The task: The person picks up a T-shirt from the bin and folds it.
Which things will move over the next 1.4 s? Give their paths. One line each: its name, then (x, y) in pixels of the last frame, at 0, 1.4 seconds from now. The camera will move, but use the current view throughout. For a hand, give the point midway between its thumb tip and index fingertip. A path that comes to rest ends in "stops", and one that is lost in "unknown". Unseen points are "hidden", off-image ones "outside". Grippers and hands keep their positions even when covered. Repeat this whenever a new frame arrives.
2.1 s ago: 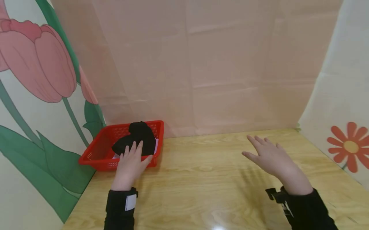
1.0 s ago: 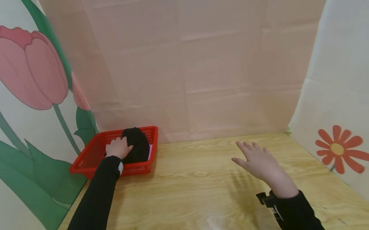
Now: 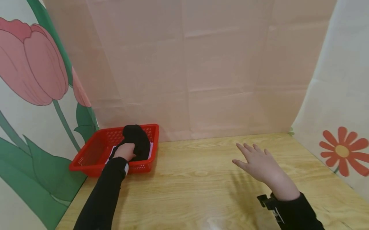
black T-shirt: (137, 142) (129, 136)
left hand: (144, 154) (131, 122)

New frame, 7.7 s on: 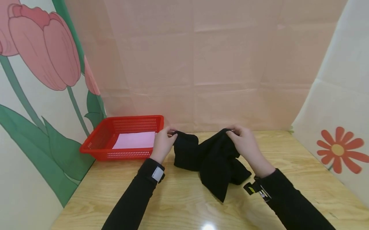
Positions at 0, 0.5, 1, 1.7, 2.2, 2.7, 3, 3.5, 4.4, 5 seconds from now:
black T-shirt: (213, 158) (207, 164) (203, 165) (210, 167) (215, 169) (210, 168) (210, 163) (208, 158) (212, 142) (211, 151)
left hand: (187, 132) (190, 144) (190, 150) (212, 152) (223, 161) (215, 159) (204, 149) (191, 144) (181, 136) (180, 139)
right hand: (236, 129) (221, 142) (215, 150) (232, 146) (240, 163) (242, 166) (245, 156) (253, 143) (264, 118) (254, 128)

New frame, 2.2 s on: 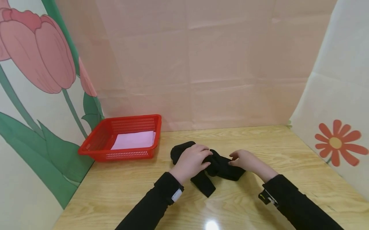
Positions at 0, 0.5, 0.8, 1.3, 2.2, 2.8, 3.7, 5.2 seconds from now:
black T-shirt: (213, 166) (209, 166) (208, 161) (206, 155) (209, 140) (209, 149) (196, 168) (199, 171)
left hand: (221, 159) (213, 157) (202, 147) (188, 142) (178, 134) (177, 138) (171, 154) (200, 163)
right hand: (239, 160) (240, 162) (243, 153) (251, 140) (260, 115) (251, 125) (230, 179) (211, 149)

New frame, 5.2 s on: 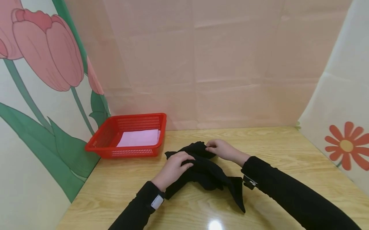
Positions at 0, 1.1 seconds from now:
black T-shirt: (203, 171) (210, 164)
left hand: (204, 162) (168, 133)
right hand: (216, 149) (269, 113)

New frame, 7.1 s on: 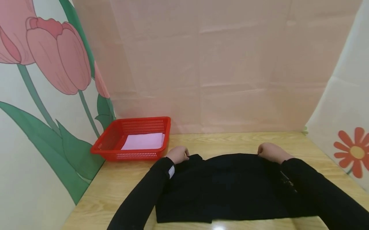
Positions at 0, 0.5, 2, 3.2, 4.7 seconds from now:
black T-shirt: (229, 188) (229, 179) (232, 181) (232, 180) (229, 166)
left hand: (198, 158) (196, 142) (199, 172) (193, 171) (179, 122)
right hand: (268, 155) (271, 140) (274, 160) (267, 153) (283, 131)

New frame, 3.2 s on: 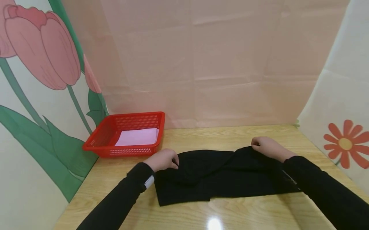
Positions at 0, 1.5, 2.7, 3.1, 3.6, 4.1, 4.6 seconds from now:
black T-shirt: (226, 174) (223, 161) (225, 174) (225, 174) (226, 174) (225, 171) (225, 164)
left hand: (188, 167) (173, 117) (189, 163) (193, 180) (192, 167) (190, 136) (186, 120)
right hand: (261, 147) (276, 125) (274, 150) (274, 151) (275, 148) (275, 137) (272, 130)

